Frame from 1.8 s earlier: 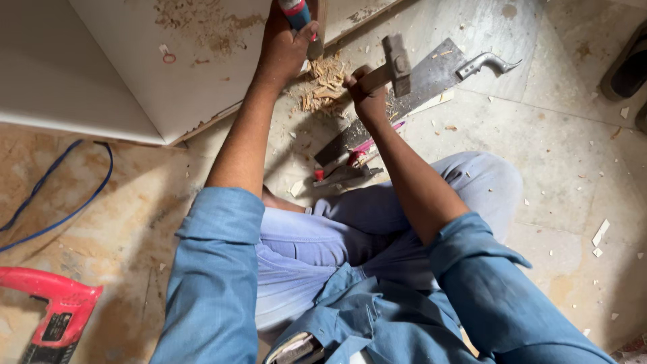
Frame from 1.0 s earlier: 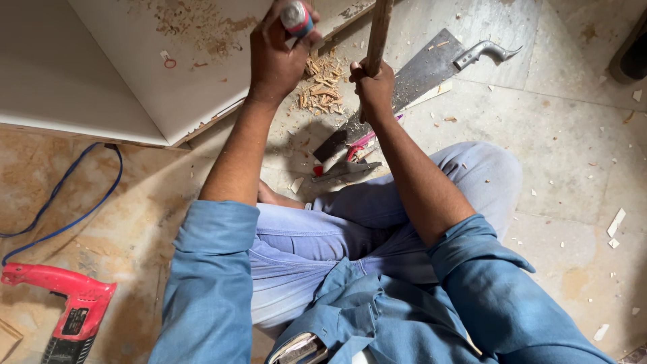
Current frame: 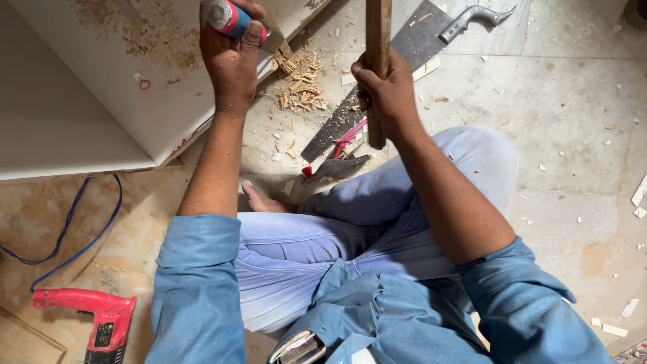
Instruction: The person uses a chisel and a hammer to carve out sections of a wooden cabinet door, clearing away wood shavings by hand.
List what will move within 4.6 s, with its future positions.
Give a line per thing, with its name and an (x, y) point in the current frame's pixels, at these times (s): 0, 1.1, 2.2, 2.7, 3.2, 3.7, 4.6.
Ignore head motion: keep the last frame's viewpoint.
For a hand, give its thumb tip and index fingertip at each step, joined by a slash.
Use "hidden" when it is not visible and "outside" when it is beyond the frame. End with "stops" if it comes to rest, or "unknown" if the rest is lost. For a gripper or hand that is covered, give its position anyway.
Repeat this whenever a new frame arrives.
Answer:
chisel with blue and red handle: (251, 29) (234, 39) (266, 110) (279, 153) (278, 130) (280, 120) (286, 121)
hammer with wooden handle: (378, 45) (368, 54) (363, 61) (344, 136) (365, 197) (362, 170) (357, 207)
left hand: (260, 24)/(246, 14) (239, 25)/(217, 10) (282, 133)/(280, 126) (287, 147)/(288, 143) (295, 153)/(291, 147) (288, 135)/(292, 135) (290, 139)/(292, 140)
right hand: (354, 67)/(362, 67) (347, 68)/(354, 74) (347, 73)/(353, 78) (365, 166)/(384, 140) (371, 215)/(387, 191) (359, 192)/(379, 171) (356, 224)/(367, 201)

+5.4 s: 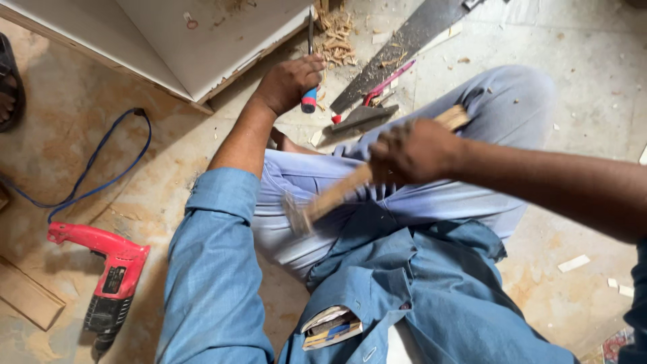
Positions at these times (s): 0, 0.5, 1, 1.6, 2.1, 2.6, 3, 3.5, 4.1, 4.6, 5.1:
chisel with blue and red handle: (309, 61) (310, 60) (312, 62) (309, 60) (302, 63) (293, 65) (295, 65) (299, 65) (301, 66) (297, 71) (305, 79)
hammer with wooden handle: (369, 172) (384, 126) (388, 135) (385, 113) (384, 138) (374, 141) (375, 132) (358, 153) (378, 117) (370, 140) (389, 118)
left hand: (315, 76)/(317, 79) (313, 77)/(317, 78) (316, 79)/(316, 79) (313, 77)/(314, 75) (301, 93)/(308, 72) (297, 68)/(294, 66) (301, 63)/(301, 63) (306, 63)/(306, 64) (308, 65)/(308, 68) (297, 79)/(290, 71) (312, 74)/(310, 77)
right hand: (382, 162)/(385, 141) (383, 157)/(389, 139) (384, 147)/(394, 132) (382, 135)/(392, 123) (378, 154)/(390, 129) (371, 159)/(384, 129) (372, 152)/(386, 122) (365, 167)/(370, 134) (369, 137)/(383, 126) (380, 154)/(401, 156) (376, 146)/(388, 147)

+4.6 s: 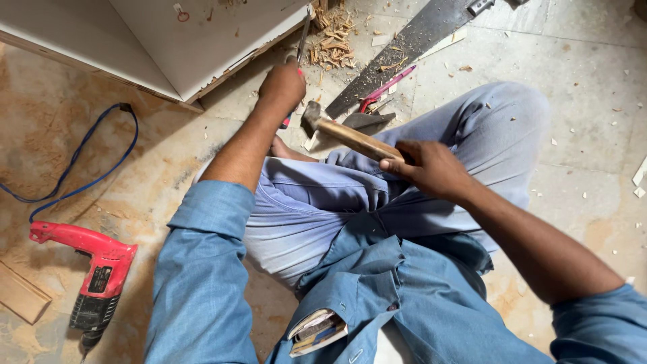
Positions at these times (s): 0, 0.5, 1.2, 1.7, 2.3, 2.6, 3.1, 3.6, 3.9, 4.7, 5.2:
chisel with blue and red handle: (297, 67) (305, 78) (322, 95) (332, 95) outside outside outside (332, 74) (327, 78) (316, 87) (314, 91)
hammer with wooden handle: (372, 148) (392, 126) (364, 114) (374, 101) (397, 89) (392, 91) (390, 95) (402, 96) (399, 98) (429, 113) (415, 117)
left hand: (298, 75)/(290, 66) (314, 74)/(311, 75) (324, 96)/(319, 97) (334, 120)/(352, 93) outside outside outside (349, 91)/(367, 83) (344, 98)/(356, 97) (332, 111)/(339, 110) (330, 112)/(331, 113)
right hand: (381, 163)/(402, 165) (377, 153)/(389, 155) (349, 130)/(349, 130) (352, 125)/(354, 119) (384, 101)/(378, 100) (380, 104)/(373, 102) (377, 106)/(373, 105) (392, 100)/(384, 101) (388, 102)/(380, 104) (421, 128)/(434, 102) (411, 129)/(414, 117)

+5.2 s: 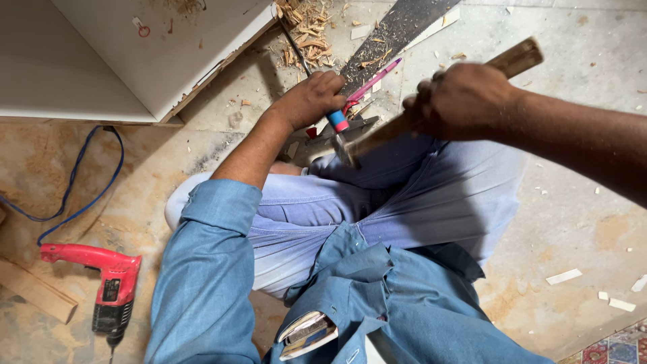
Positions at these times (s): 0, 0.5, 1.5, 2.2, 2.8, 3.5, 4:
chisel with blue and red handle: (314, 82) (309, 81) (305, 81) (309, 72) (307, 72) (304, 63) (304, 53)
hammer with wooden handle: (425, 111) (414, 142) (405, 139) (412, 136) (411, 144) (404, 142) (421, 77)
left hand: (333, 104)/(334, 105) (326, 106)/(327, 107) (321, 106)/(323, 105) (324, 99)/(324, 99) (324, 91)/(322, 93) (321, 81)/(320, 86) (314, 67)/(325, 71)
right hand: (420, 127)/(424, 110) (410, 143)/(411, 121) (404, 138)/(413, 120) (411, 149)/(405, 121) (412, 152)/(410, 118) (402, 140)/(400, 102) (428, 103)/(454, 81)

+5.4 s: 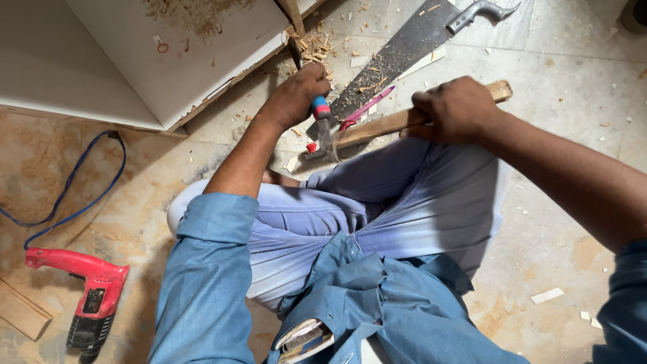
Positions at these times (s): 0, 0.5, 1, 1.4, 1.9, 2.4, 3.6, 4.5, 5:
chisel with blue and red handle: (308, 79) (262, 14) (285, 6) (296, 4) (303, 0) outside outside hidden hidden
hammer with wooden handle: (404, 119) (424, 76) (433, 48) (437, 26) (424, 24) (445, 26) (417, 29) (410, 30) (413, 21)
left hand: (320, 92)/(320, 96) (270, 21)/(259, 3) (291, 16)/(297, 7) (304, 10)/(305, 5) (308, 12)/(313, 10) (303, 8)/outside outside unknown
right hand: (410, 138)/(430, 118) (427, 98)/(456, 87) (439, 82)/(465, 63) (423, 74)/(426, 64) (417, 88)/(417, 54) (426, 93)/(433, 67) (417, 79)/(419, 50) (419, 90)/(423, 51) (427, 64)/(437, 17)

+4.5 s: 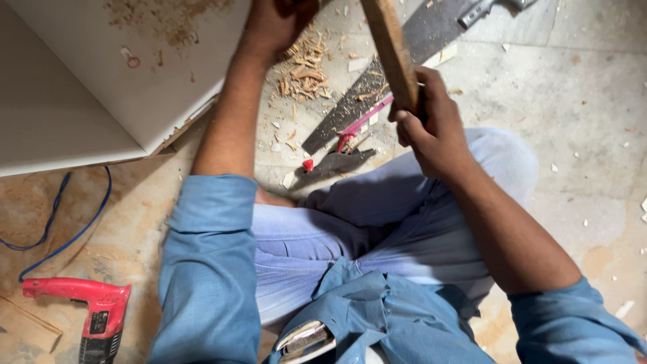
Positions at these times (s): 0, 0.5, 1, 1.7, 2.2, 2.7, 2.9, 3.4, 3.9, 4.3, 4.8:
chisel with blue and red handle: hidden hidden hidden outside outside outside outside (275, 3) (278, 6) (280, 11) (288, 15)
hammer with wooden handle: (392, 49) (394, 40) (393, 39) (444, 32) (372, 24) (397, 28) (536, 52) (504, 23) (529, 26) (419, 30) (401, 35)
right hand: (405, 109)/(407, 69) (410, 82)/(418, 37) (407, 79)/(415, 36) (404, 75)/(421, 14) (393, 78)/(400, 21) (403, 72)/(409, 40) (407, 73)/(415, 49) (401, 75)/(413, 60) (398, 79)/(407, 66) (399, 89)/(408, 80) (387, 94)/(398, 87)

